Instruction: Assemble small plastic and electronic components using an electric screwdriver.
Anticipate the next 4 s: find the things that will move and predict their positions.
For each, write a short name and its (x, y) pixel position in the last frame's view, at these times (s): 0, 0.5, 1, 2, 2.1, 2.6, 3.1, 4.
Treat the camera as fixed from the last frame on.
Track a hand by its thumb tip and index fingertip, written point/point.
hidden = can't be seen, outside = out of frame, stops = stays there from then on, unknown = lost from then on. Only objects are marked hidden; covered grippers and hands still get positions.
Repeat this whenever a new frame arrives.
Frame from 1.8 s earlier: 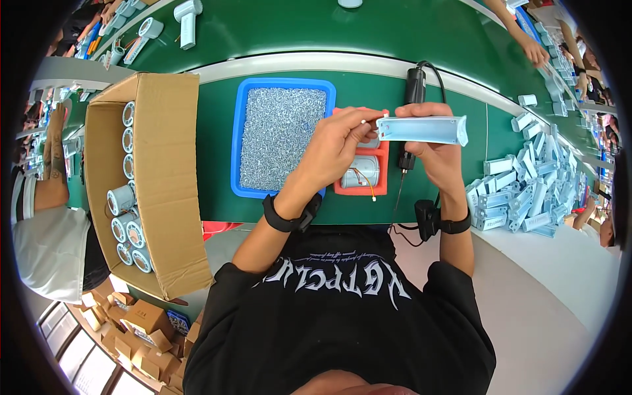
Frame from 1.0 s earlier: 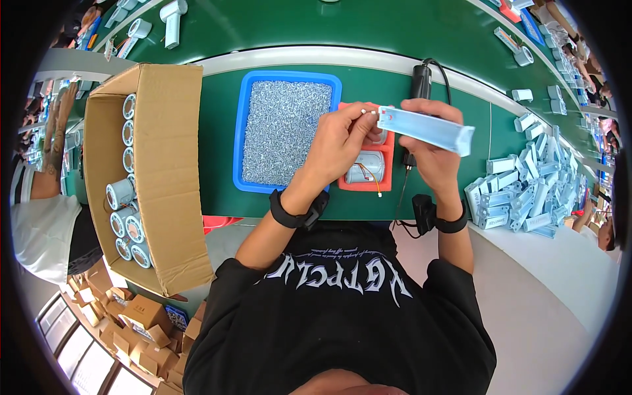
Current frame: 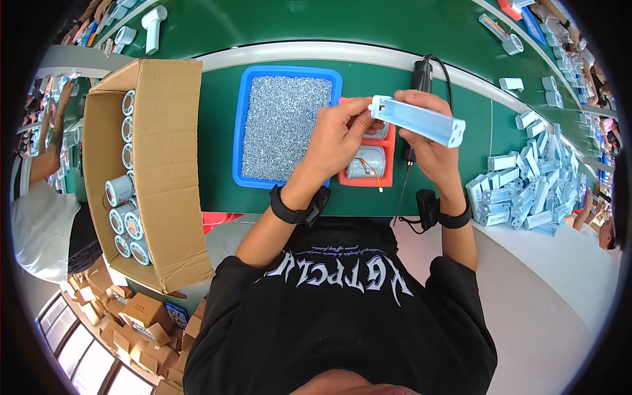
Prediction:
light blue plastic handle shell: (418, 120) (400, 116) (370, 115) (385, 116) stops
light blue plastic handle shell: (511, 84) (511, 84) (511, 84) (511, 84) (511, 84) (511, 84) (494, 132) (386, 209)
left hand: (372, 112)/(381, 108) (370, 133)/(373, 111) (361, 140)/(359, 106) (357, 144)/(356, 115) (355, 153)/(357, 127) (365, 187)/(378, 172) (364, 164)/(373, 160) (376, 166)/(377, 158)
right hand: (394, 131)/(405, 98) (388, 129)/(391, 103) (375, 129)/(373, 102) (467, 64)/(473, 58) (473, 68)/(479, 63) (454, 99)/(465, 96) (495, 131)/(495, 115) (390, 198)/(411, 149)

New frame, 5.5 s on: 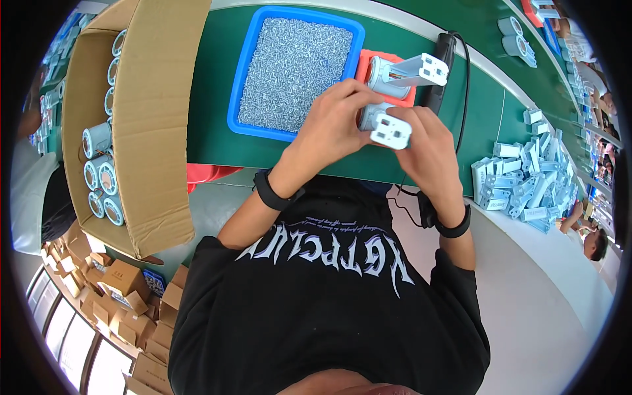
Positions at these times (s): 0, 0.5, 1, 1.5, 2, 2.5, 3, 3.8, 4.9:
light blue plastic handle shell: (387, 128) (379, 125) (405, 128) (411, 128) stops
black electric screwdriver: (436, 80) (436, 80) (436, 80) (529, 123) (589, 246) (576, 210) (561, 195) (556, 206) (528, 199)
left hand: (374, 130)/(379, 100) (376, 130)/(381, 103) (376, 135)/(379, 102) (315, 116)/(317, 105) (306, 97)/(307, 94) (361, 112)/(367, 103) (379, 128)/(387, 122) (385, 134)/(390, 121) (349, 108)/(356, 104)
right hand: (393, 138)/(392, 114) (388, 135)/(387, 109) (429, 97)/(446, 78) (530, 127)/(531, 93) unknown

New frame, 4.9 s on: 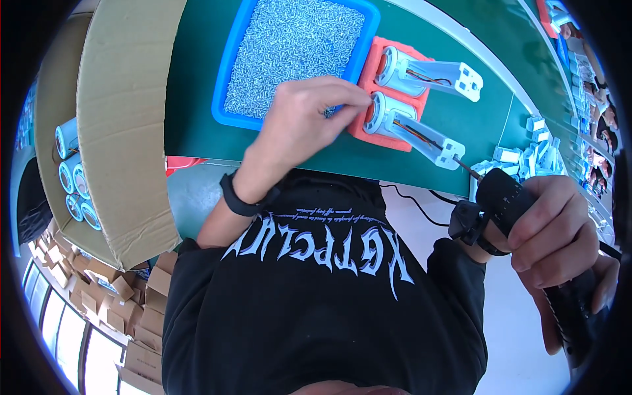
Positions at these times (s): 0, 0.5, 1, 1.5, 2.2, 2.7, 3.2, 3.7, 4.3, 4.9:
black electric screwdriver: (545, 253) (550, 236) (568, 244) (562, 244) (550, 236) (552, 226) (561, 236) (566, 229) (549, 240) (541, 246)
left hand: (354, 100)/(362, 97) (388, 125)/(398, 124) (392, 130)/(403, 126) (357, 111)/(362, 98) (341, 95)/(344, 89) (385, 117)/(393, 105) (384, 117)/(393, 108) (389, 126)/(401, 121) (317, 97)/(320, 94) (325, 94)/(325, 93)
right hand: (539, 325)/(574, 306) (548, 330)/(587, 290) (573, 321)/(584, 283) (563, 327)/(576, 282) (538, 336)/(565, 293) (545, 320)/(570, 273) (562, 324)/(583, 277) (574, 313)/(579, 267) (539, 325)/(551, 277) (539, 326)/(558, 303)

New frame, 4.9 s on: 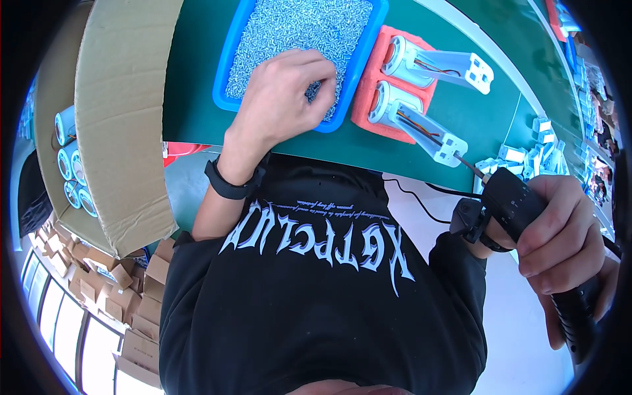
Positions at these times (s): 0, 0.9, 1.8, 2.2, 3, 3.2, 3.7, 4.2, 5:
black electric screwdriver: (547, 249) (545, 254) hidden hidden (591, 185) (592, 183) (590, 179) (585, 177) (598, 184)
left hand: (330, 82)/(330, 80) (392, 112)/(399, 107) (408, 59)/(422, 52) (422, 64)/(436, 60) (347, 69)/(351, 58) (331, 82)/(334, 77) (371, 61)/(378, 54) (411, 71)/(419, 65) (411, 75)/(423, 68)
right hand: (539, 332)/(562, 309) (544, 318)/(574, 319) unknown

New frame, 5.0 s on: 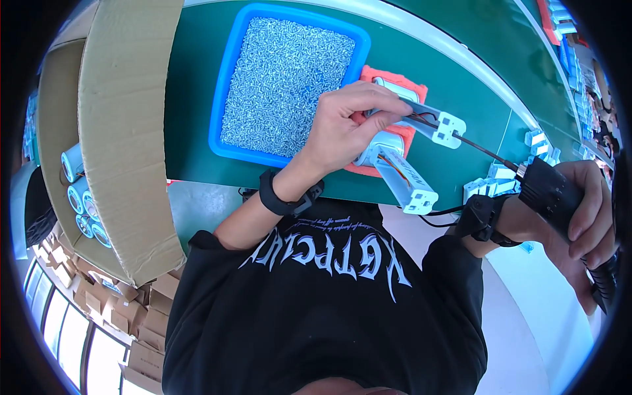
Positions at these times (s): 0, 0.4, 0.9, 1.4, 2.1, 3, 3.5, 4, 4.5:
black electric screwdriver: (577, 221) (576, 226) (565, 217) (559, 213) (578, 213) (576, 219) (567, 234) (561, 235) (550, 240)
left hand: (393, 116)/(404, 109) (392, 115)/(405, 107) (316, 114)/(316, 110) (370, 105)/(378, 95) (379, 104)/(385, 92) (392, 116)/(398, 109) (389, 130)/(407, 121) (394, 124)/(407, 93) (389, 121)/(406, 97)

